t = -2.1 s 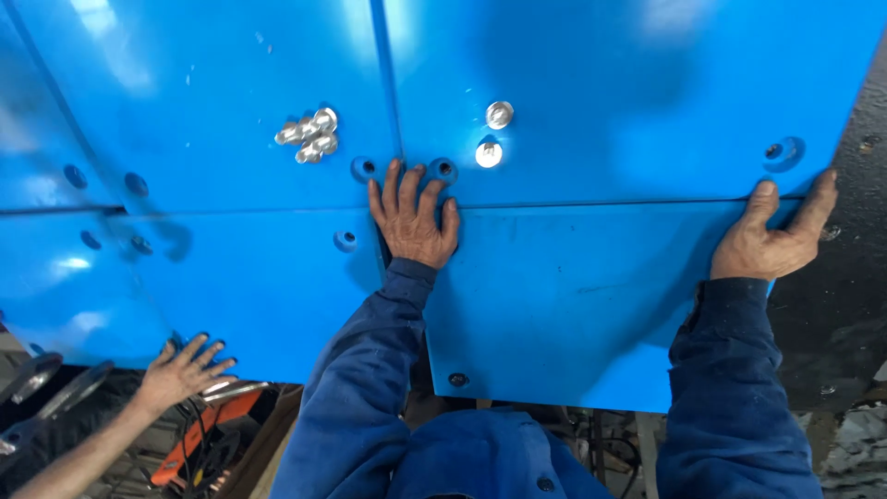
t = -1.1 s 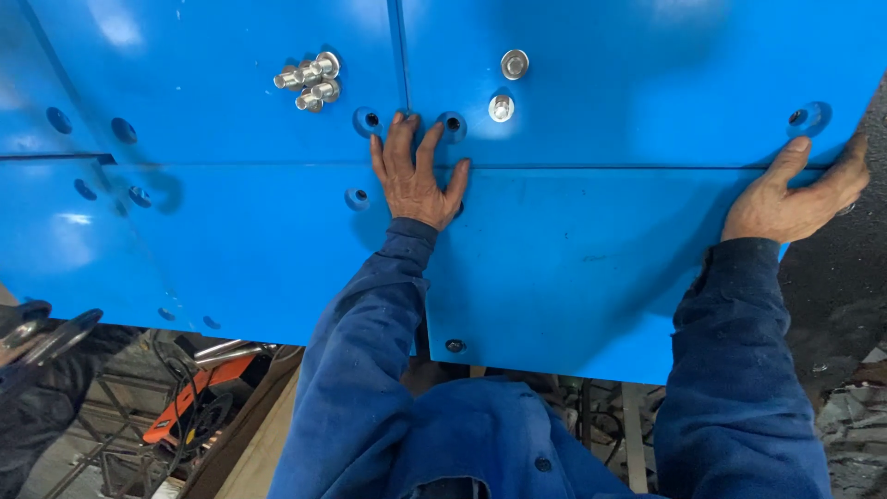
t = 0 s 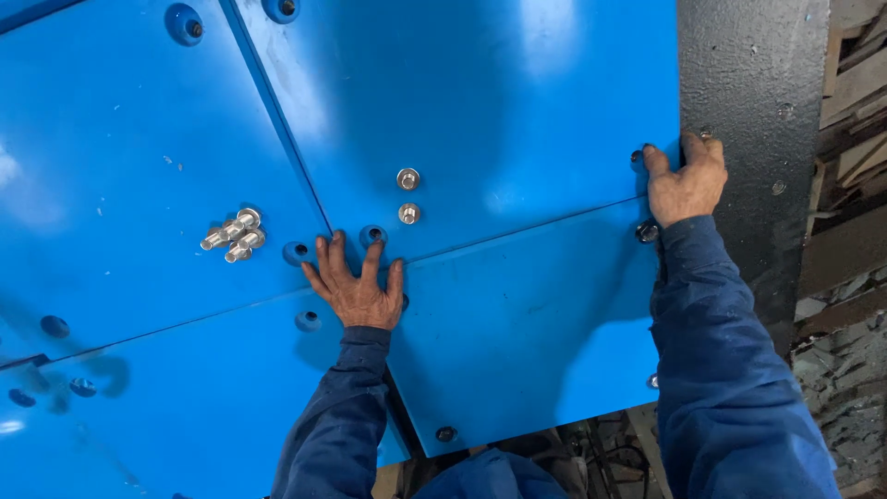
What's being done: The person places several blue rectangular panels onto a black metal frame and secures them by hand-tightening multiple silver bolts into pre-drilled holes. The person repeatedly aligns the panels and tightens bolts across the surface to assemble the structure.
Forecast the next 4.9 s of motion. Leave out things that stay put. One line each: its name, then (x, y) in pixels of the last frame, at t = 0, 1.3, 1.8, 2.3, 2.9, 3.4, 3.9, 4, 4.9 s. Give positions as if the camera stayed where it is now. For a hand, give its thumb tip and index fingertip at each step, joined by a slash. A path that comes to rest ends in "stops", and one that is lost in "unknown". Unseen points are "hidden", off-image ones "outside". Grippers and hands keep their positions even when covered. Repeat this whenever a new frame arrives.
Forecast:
blue rectangular panel: (478, 90) (476, 157) (474, 157) (469, 157) (479, 170) stops
silver bolt with washer: (409, 213) (409, 213) (409, 213) (409, 213) (409, 213) (411, 209) (401, 249) (393, 250) (363, 241)
left hand: (402, 260)/(382, 244) (397, 261)/(372, 248) (395, 265)/(368, 250) (395, 265)/(372, 254) (401, 274)/(357, 261) (400, 279)/(352, 267) stops
right hand: (652, 151)/(686, 136) (677, 154)/(701, 126) (685, 155)/(704, 137) (689, 152)/(705, 145) (677, 136)/(683, 130) (401, 242)/(403, 220) (383, 265)/(391, 252) (375, 267)/(376, 254) (362, 261)/(348, 249)

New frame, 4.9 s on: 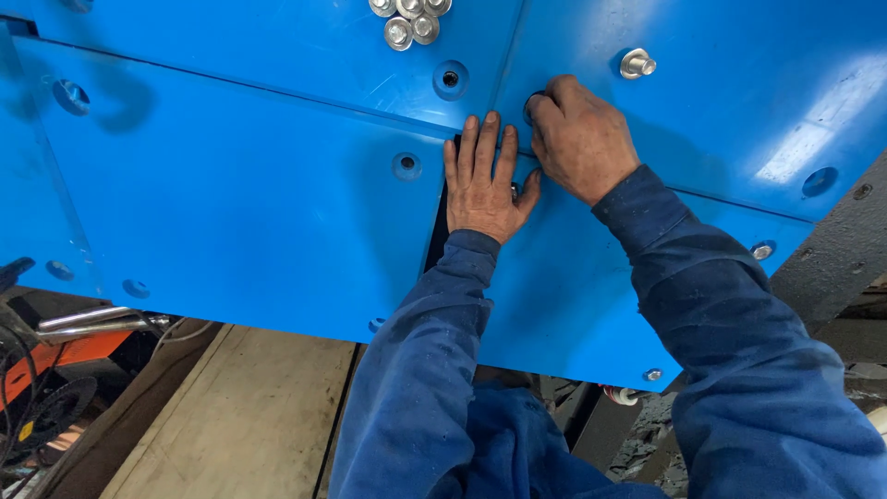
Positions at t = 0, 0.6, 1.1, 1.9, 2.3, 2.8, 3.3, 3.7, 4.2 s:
right hand: (537, 126)/(536, 102) (529, 116)/(540, 99) (531, 117)/(552, 108) (527, 124)/(541, 99) (528, 116)/(550, 100) (528, 118)/(542, 99) (528, 120)/(541, 101) (525, 119)/(538, 102) (636, 71)/(661, 63)

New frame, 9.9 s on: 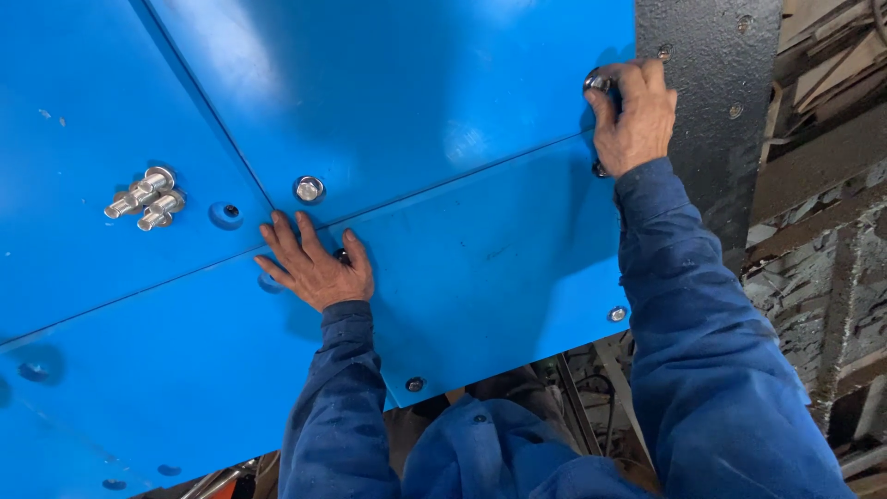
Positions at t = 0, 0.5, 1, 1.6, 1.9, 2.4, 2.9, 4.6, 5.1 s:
silver bolt with washer: (157, 180) (157, 180) (157, 180) (157, 180) (157, 180) (157, 180) (251, 104) hidden hidden
left hand: (345, 231)/(299, 213) (346, 231)/(299, 214) (347, 232)/(301, 215) (345, 237)/(299, 220) (348, 237)/(300, 218) (351, 241)/(306, 219) (342, 230)/(294, 214) (319, 169)/(255, 126) (320, 171)/(256, 127)
right hand: (592, 96)/(605, 75) (593, 98)/(610, 82) (589, 95)/(611, 82) (610, 111)/(619, 98) (613, 105)/(623, 92) (207, 192)/(176, 169) (227, 104)/(218, 83) unknown

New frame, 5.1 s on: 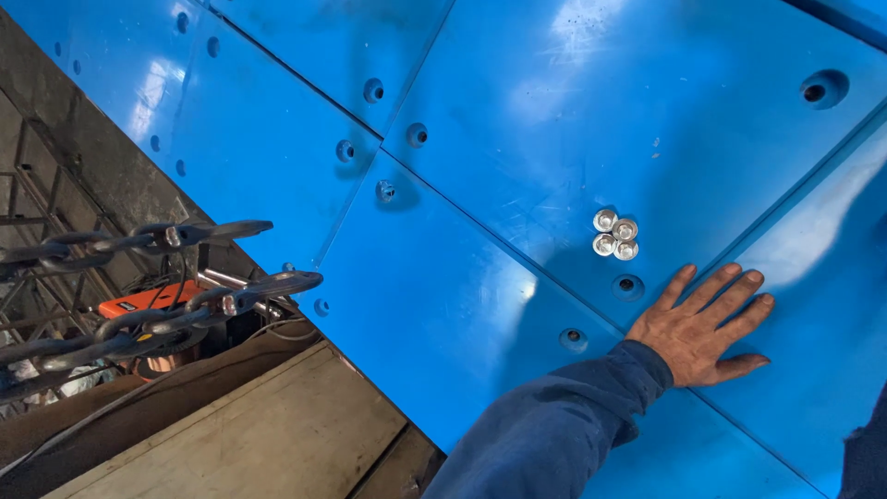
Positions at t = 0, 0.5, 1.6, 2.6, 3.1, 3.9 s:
silver bolt with washer: (625, 249) (625, 249) (611, 261) outside outside outside

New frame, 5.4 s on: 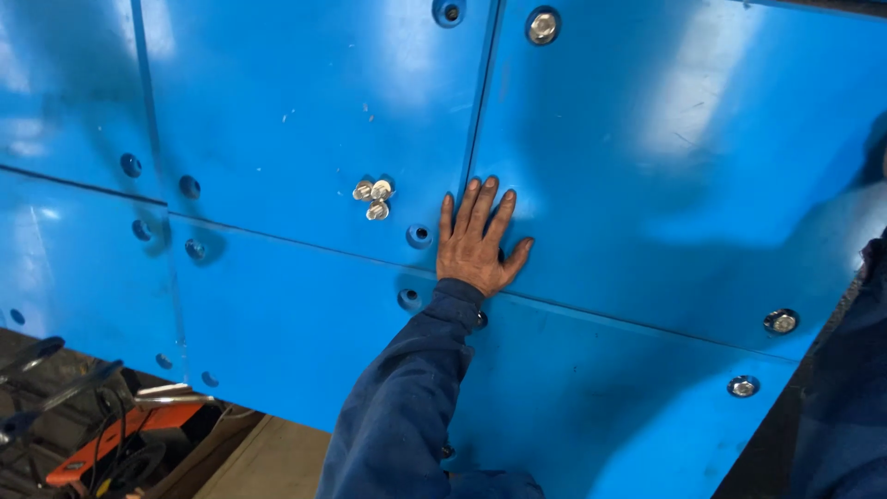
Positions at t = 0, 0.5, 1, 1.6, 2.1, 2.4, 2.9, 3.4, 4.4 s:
bunch of three silver bolts: (374, 197) (374, 197) (374, 197) (374, 197) (374, 197) (374, 197) (374, 197) (381, 181) (349, 349)
left hand: (529, 239)/(514, 194) (536, 238)/(519, 189) (524, 234)/(508, 187) (312, 447)/(296, 421) (287, 447)/(279, 425) (326, 486)/(315, 453) (336, 394)/(307, 353) (398, 193)/(375, 161) (334, 383)/(308, 336)

